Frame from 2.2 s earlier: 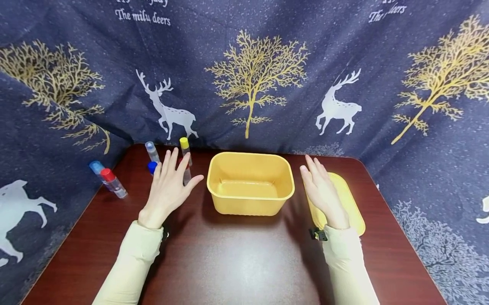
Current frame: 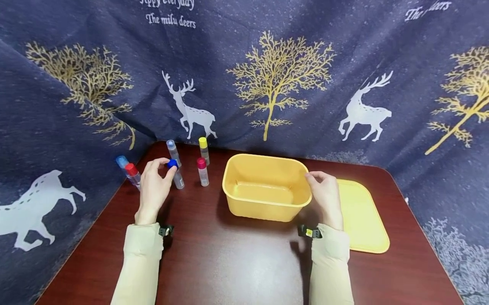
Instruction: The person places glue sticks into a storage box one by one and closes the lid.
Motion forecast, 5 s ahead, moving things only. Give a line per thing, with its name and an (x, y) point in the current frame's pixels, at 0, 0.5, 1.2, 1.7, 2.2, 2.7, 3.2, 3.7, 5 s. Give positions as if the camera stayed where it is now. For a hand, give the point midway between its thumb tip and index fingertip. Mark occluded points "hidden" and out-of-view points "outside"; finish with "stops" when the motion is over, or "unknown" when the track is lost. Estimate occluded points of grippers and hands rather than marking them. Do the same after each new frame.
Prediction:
clear glue stick with dark blue cap: (176, 175) (176, 175) (180, 174) (180, 174) (180, 174) (178, 169) (183, 161) (219, 149) (285, 171)
left hand: (168, 164) (169, 164) (170, 167) (172, 168) (174, 167) (171, 161) (177, 151) (215, 138) (285, 166)

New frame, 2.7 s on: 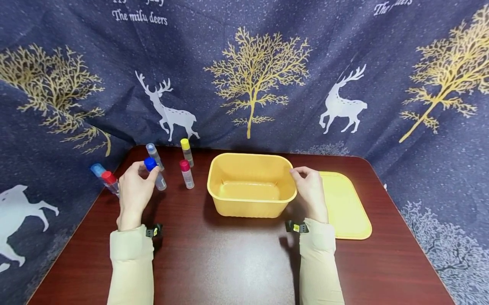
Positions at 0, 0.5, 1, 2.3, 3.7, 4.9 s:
clear glue stick with dark blue cap: (156, 174) (160, 165) (197, 150) (268, 168) (278, 181) (276, 181)
left hand: (150, 165) (156, 155) (195, 138) (269, 163) (279, 176) (273, 153)

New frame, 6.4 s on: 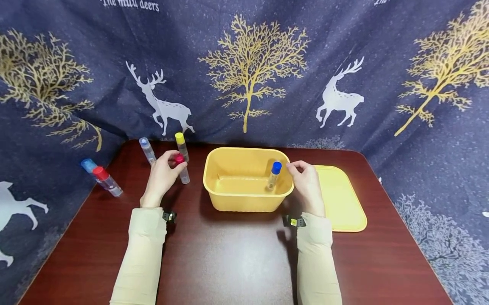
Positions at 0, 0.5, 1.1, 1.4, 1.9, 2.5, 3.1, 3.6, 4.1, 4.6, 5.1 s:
clear glue stick with crimson-pink cap: (183, 169) (181, 169) (182, 170) (181, 168) (183, 158) (232, 142) (267, 169) (264, 174) stops
left hand: (180, 157) (178, 161) (178, 163) (177, 161) (179, 151) (237, 135) (269, 164) (264, 171) (267, 176) stops

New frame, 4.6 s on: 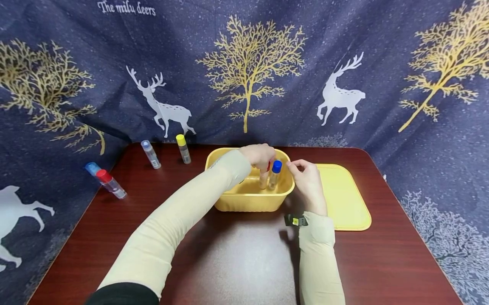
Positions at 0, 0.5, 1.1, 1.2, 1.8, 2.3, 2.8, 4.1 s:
left hand: (265, 173) (266, 174) (271, 172) (272, 169) (267, 153) (232, 152) (183, 161) (97, 166)

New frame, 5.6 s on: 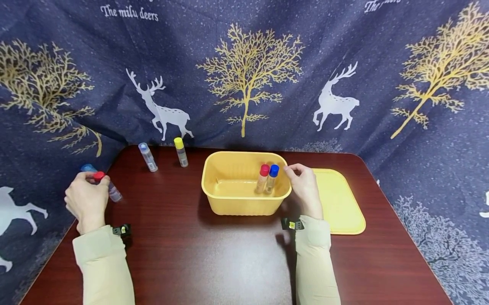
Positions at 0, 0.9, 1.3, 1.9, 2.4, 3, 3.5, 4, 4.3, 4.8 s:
clear glue stick with bright red cap: (108, 186) (111, 186) (118, 175) (152, 161) (213, 147) (242, 166) (247, 174) (248, 178) (251, 178) (253, 177)
left hand: (96, 175) (104, 176) (106, 166) (144, 150) (215, 136) (246, 161) (247, 168) (248, 173) (251, 172) (254, 171)

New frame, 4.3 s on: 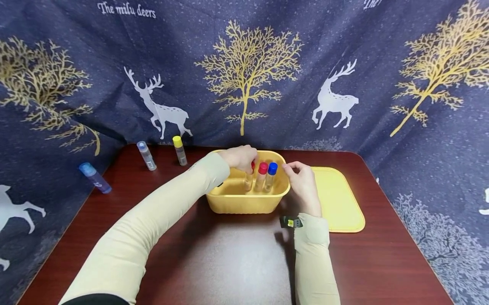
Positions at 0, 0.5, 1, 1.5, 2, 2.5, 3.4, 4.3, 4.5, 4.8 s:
left hand: (250, 170) (253, 169) (252, 170) (255, 165) (239, 160) (210, 159) (145, 154) (92, 160) (88, 163) (83, 166)

